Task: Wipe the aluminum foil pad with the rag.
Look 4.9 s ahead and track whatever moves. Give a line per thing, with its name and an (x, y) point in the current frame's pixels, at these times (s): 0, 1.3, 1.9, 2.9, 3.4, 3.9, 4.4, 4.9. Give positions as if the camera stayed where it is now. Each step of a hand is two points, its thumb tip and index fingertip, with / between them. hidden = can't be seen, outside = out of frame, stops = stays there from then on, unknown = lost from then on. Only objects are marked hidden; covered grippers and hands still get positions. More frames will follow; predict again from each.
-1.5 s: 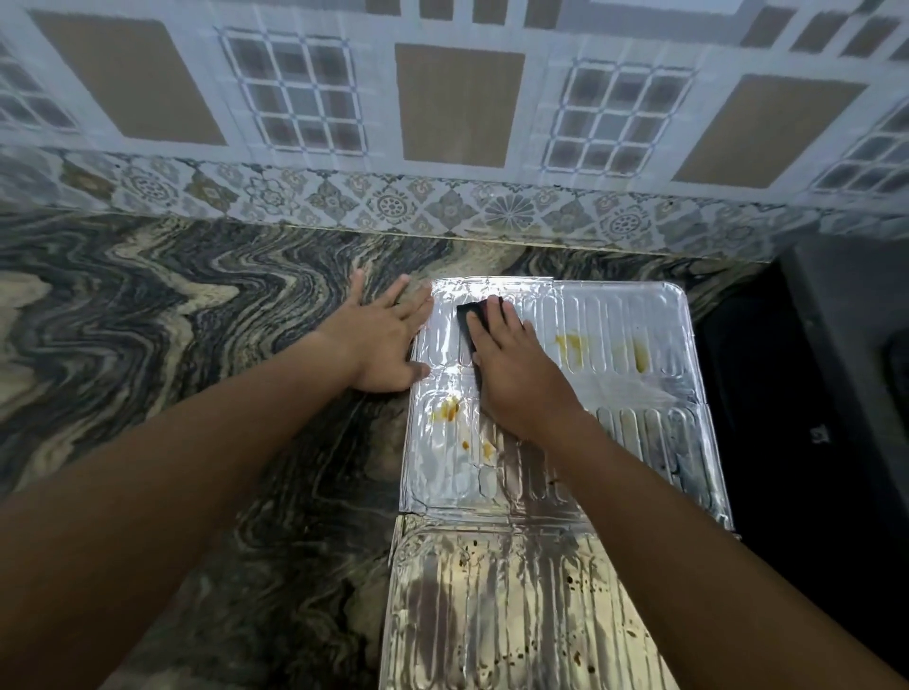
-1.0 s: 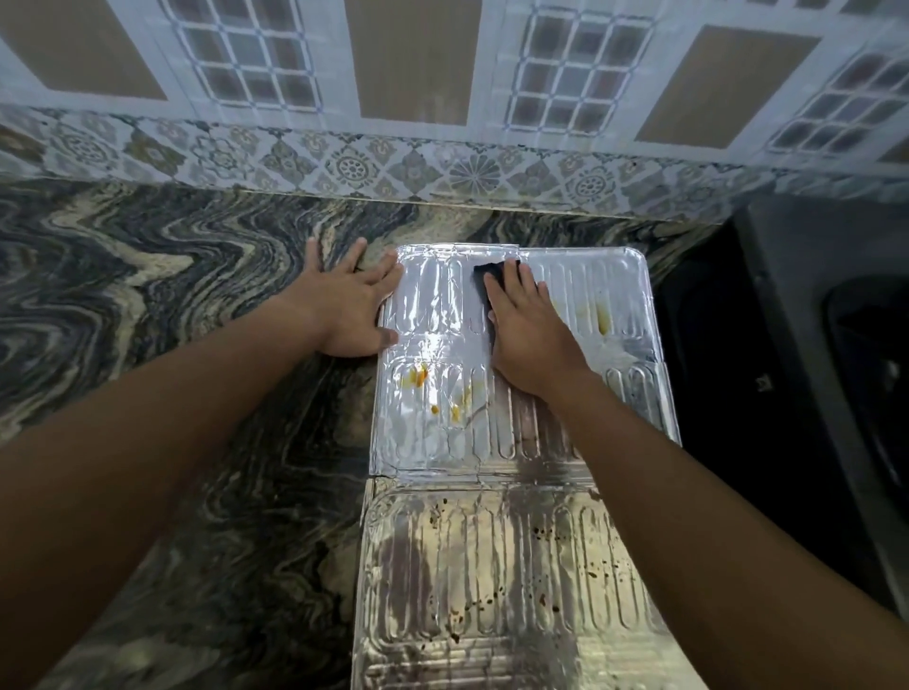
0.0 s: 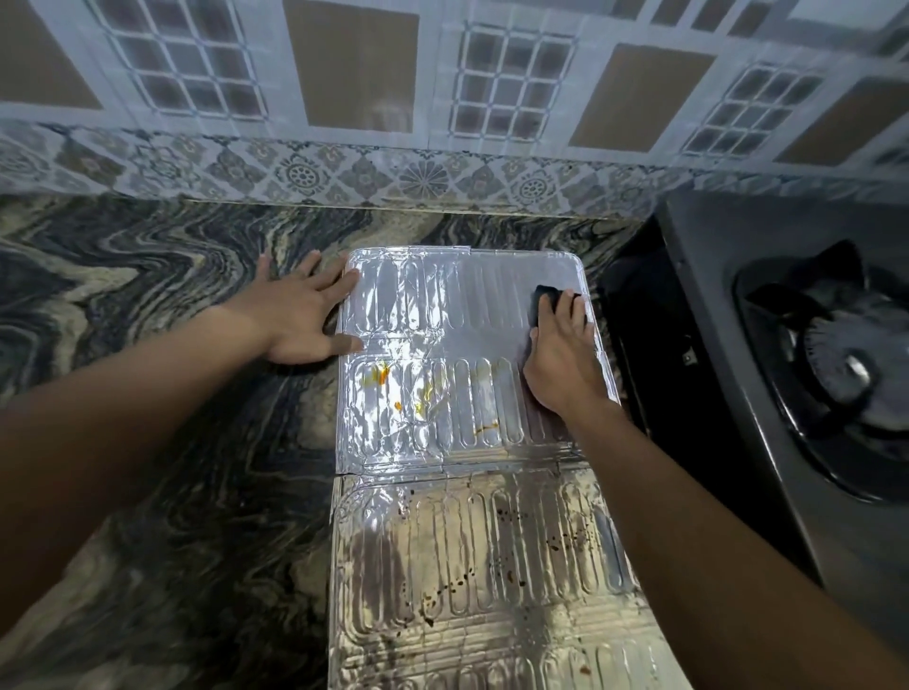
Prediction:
black and red rag: (554, 303) (561, 346) (419, 346) (427, 402) (435, 400) (524, 377) (558, 363) (609, 467)
left hand: (369, 340)/(360, 265) (357, 420)/(353, 295) (353, 420)/(352, 294) (359, 426)/(349, 303) (383, 496)/(361, 368) (388, 493)/(362, 369) stops
right hand: (540, 331)/(552, 295) (551, 375)/(563, 337) (427, 398)/(407, 334) (450, 467)/(400, 400) (446, 464)/(406, 391) (528, 436)/(515, 359) (545, 402)/(548, 348) (602, 437)/(589, 413)

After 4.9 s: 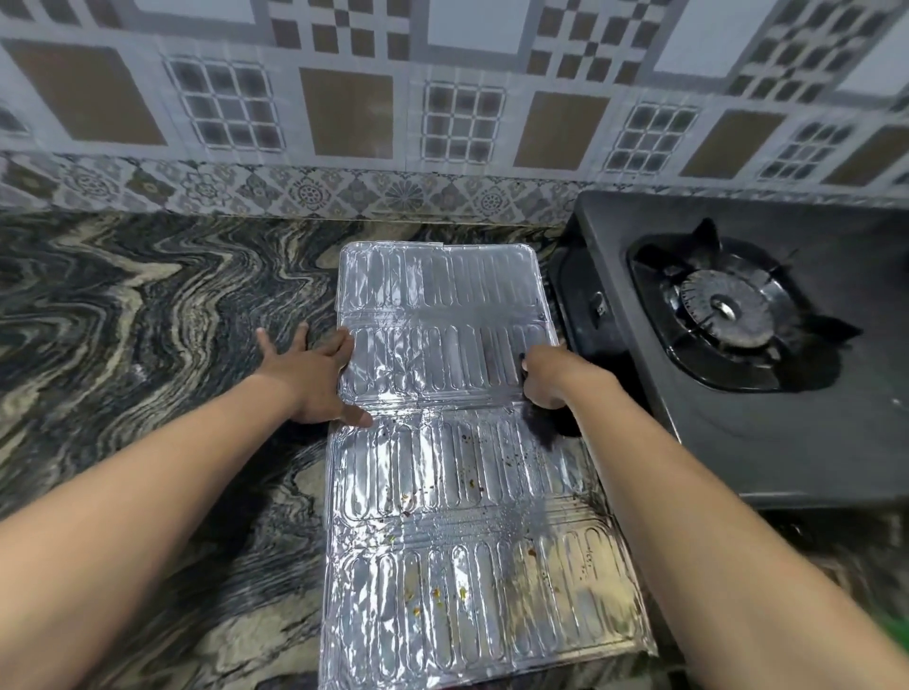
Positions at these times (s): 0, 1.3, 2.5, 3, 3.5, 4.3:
black and red rag: (551, 404) (478, 426) (497, 426) (497, 424) (503, 429) (467, 488)
left hand: (377, 419)/(355, 332) (343, 442)/(352, 341) (344, 445)/(345, 351) (366, 607)/(357, 451) (362, 676)/(346, 488) (359, 681)/(347, 485)
right hand: (542, 377)/(535, 365) (499, 441)/(483, 386) (518, 481)/(492, 410) (517, 484)/(491, 410) (519, 476)/(497, 413) (495, 550)/(463, 477)

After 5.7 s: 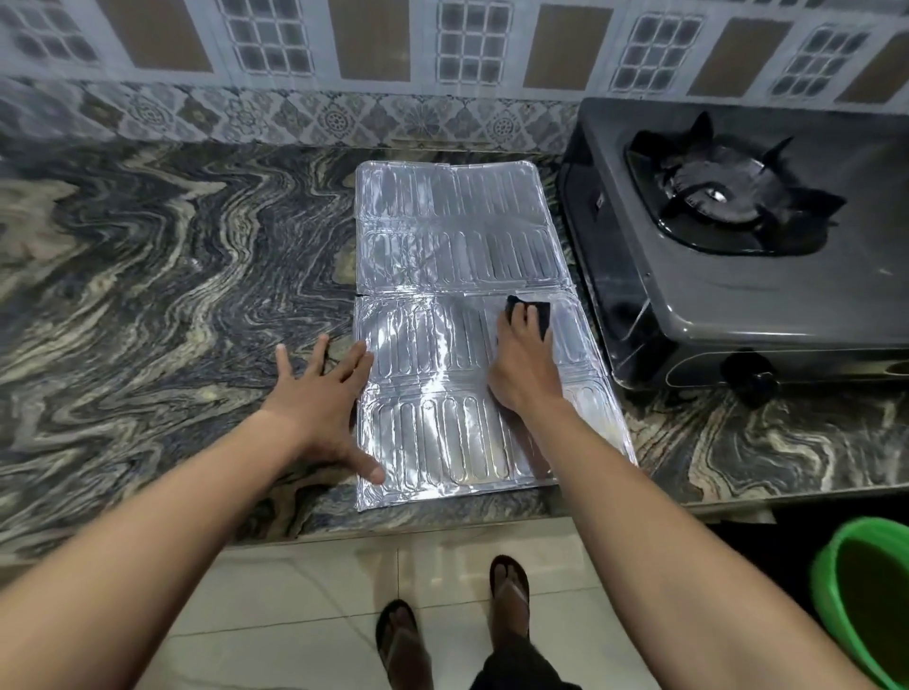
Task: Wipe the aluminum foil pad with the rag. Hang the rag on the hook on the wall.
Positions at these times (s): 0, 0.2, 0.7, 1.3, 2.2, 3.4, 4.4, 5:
black and red rag: (527, 316) (495, 333) (428, 380) (480, 414) (429, 420) (545, 446) (609, 300) (618, 238)
left hand: (385, 482)/(371, 348) (384, 483)/(371, 348) (383, 487)/(369, 349) (379, 495)/(369, 351) (382, 497)/(376, 352) (535, 416)/(542, 379) (627, 267)/(617, 254) (591, 164)/(607, 169)
right hand: (505, 356)/(510, 304) (494, 387)/(477, 318) (439, 411)/(431, 357) (497, 451)/(486, 398) (435, 468)/(435, 409) (554, 428)/(550, 413) (664, 253)/(659, 266) (757, 178)/(731, 182)

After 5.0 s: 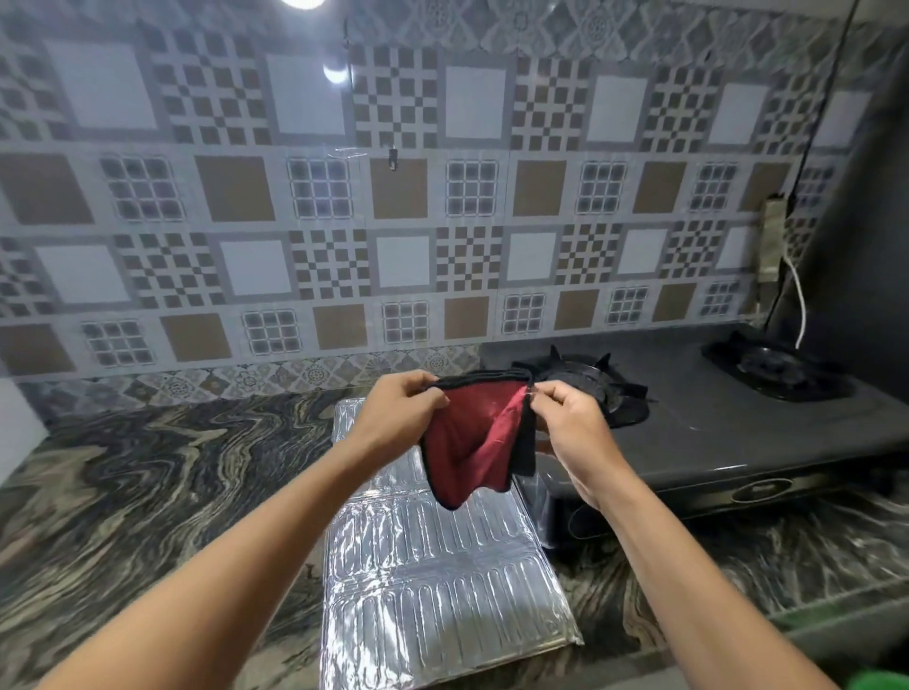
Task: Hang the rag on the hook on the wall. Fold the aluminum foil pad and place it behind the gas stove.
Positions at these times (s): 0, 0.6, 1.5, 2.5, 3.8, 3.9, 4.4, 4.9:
black and red rag: (476, 432) (490, 412) (457, 293) (390, 191) stops
aluminum foil pad: (426, 512) (426, 512) (426, 512) (426, 512) (426, 512) (426, 512) (426, 491) (427, 466)
left hand: (444, 399)/(452, 400) (517, 374)/(491, 342) (456, 253)/(456, 254) (384, 159)/(385, 152) (379, 433)/(345, 452) (378, 465)/(342, 488) (398, 541)/(317, 542) (377, 497)/(318, 490)
right hand: (528, 395)/(517, 398) (506, 336)/(516, 318) (496, 242)/(489, 227) (420, 182)/(403, 156) (375, 392)/(353, 379) (373, 428)/(344, 416) (380, 497)/(331, 489) (352, 432)/(346, 436)

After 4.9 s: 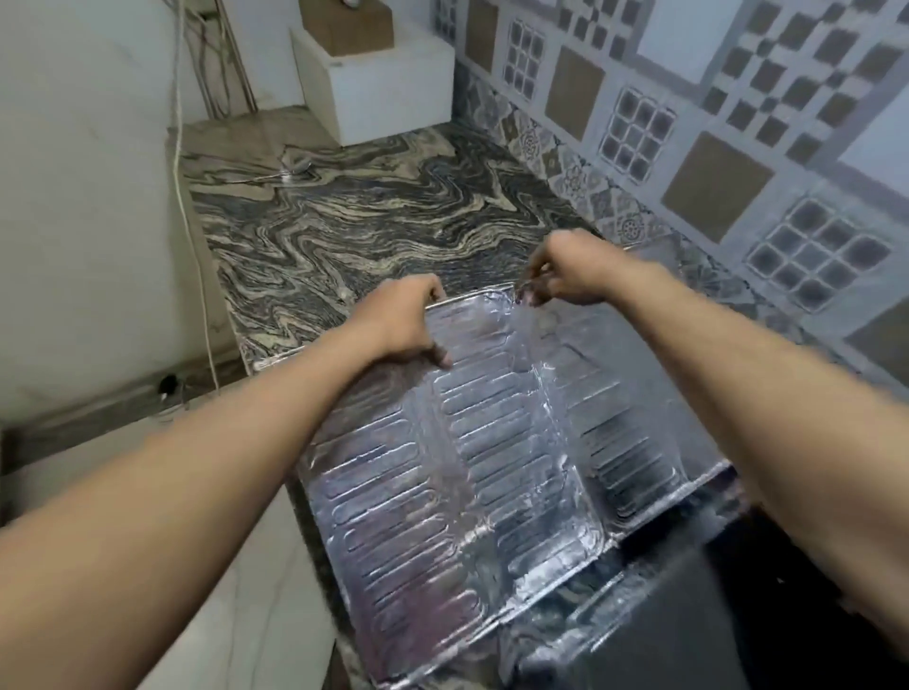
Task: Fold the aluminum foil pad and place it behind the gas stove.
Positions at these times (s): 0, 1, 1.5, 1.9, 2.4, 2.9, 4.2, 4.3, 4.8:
left hand: (459, 371)/(439, 307) (644, 185)/(668, 157) (682, 137)/(607, 65) (689, 167)/(547, 107) (751, 154)/(683, 29) (739, 201)/(757, 193) outside outside outside
right hand: (534, 299)/(526, 296) (754, 195)/(747, 194) (788, 160)/(767, 158) (811, 163)/(790, 156) outside outside outside outside outside

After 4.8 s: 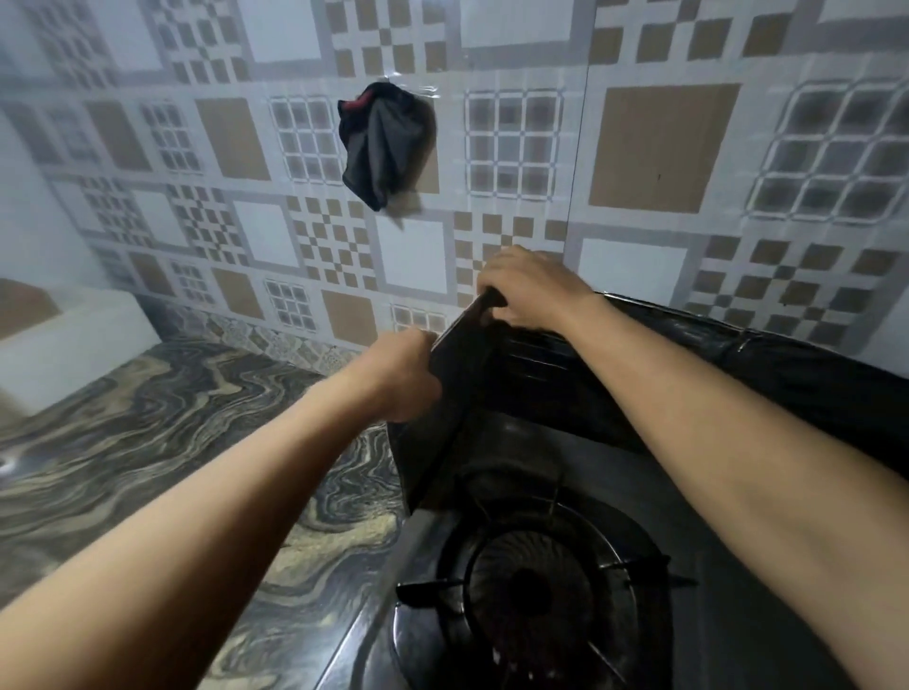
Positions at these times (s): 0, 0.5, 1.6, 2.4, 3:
aluminum foil pad: (582, 377) (580, 368) (574, 365) (624, 371) (607, 364)
left hand: (433, 379)/(442, 369) (415, 373)/(425, 350) (404, 390)/(417, 356) (433, 356)/(439, 343) (442, 344)/(451, 324)
right hand: (490, 311)/(482, 290) (461, 334)/(468, 297) (457, 367)/(461, 272) (621, 361)/(640, 280) (626, 352)/(627, 290)

